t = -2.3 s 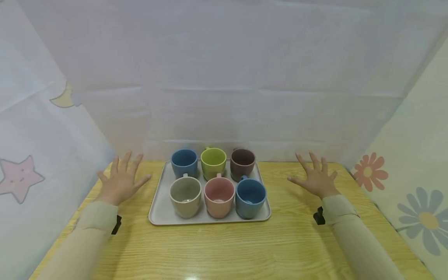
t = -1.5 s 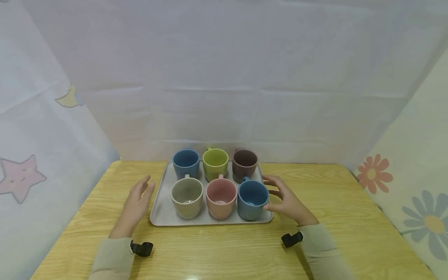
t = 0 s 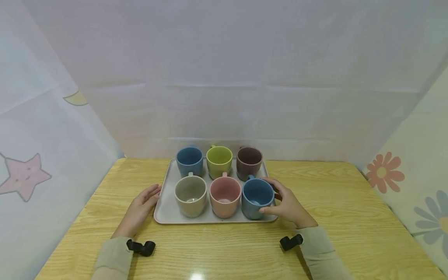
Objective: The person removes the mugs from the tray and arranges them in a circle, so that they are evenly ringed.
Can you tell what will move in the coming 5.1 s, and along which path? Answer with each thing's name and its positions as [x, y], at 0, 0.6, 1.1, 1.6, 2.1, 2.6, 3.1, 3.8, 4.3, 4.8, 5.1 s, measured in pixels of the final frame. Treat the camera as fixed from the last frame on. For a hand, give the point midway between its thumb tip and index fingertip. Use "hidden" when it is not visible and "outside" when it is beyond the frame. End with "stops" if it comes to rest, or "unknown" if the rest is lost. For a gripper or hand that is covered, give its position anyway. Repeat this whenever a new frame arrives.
blue mug: [258, 198] [265, 196] [280, 186] [288, 176] [294, 167] [292, 165] [295, 164] stops
right hand: [254, 194] [263, 191] [278, 180] [287, 170] [292, 160] [291, 157] [296, 158] [298, 153] [272, 160] [250, 160] [247, 158]

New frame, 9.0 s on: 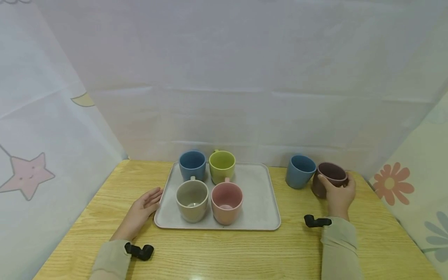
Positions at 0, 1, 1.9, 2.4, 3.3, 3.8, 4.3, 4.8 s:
pink mug: [227, 202] [227, 202] [227, 202] [227, 202] [231, 203] [250, 196] [273, 192] [292, 195]
right hand: [329, 172] [329, 161] [243, 184] [228, 196] [227, 196] [246, 188] [272, 185] [290, 186]

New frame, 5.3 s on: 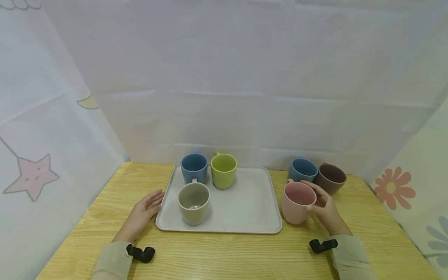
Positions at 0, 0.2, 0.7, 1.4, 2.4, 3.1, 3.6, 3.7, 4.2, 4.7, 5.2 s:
gray-beige mug: [194, 204] [194, 204] [194, 204] [194, 204] [194, 204] [194, 203] [195, 204] [197, 205] [215, 207] [246, 208] [287, 207]
right hand: [297, 193] [297, 194] [301, 192] [302, 184] [210, 201] [190, 197] [190, 199] [191, 200] [211, 202] [243, 203] [286, 200]

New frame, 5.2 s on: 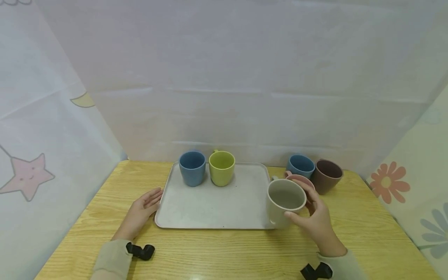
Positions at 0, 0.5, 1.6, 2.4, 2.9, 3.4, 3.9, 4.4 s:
gray-beige mug: [285, 203] [327, 202] [350, 200] stops
right hand: [284, 196] [328, 194] [351, 194] [351, 194] [349, 187] [313, 191] [260, 185] [229, 170]

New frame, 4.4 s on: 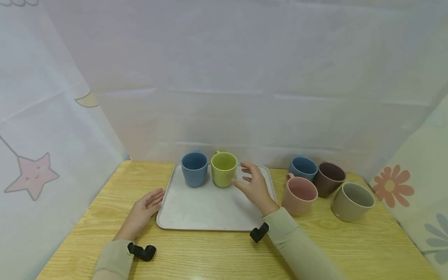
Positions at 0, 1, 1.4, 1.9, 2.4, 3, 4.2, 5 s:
lime green mug: [224, 170] [224, 169] [225, 170] [229, 180] [244, 193] [280, 213] [319, 231] [317, 226]
right hand: [231, 171] [219, 162] [218, 164] [223, 172] [239, 184] [276, 205] [318, 222] [318, 219]

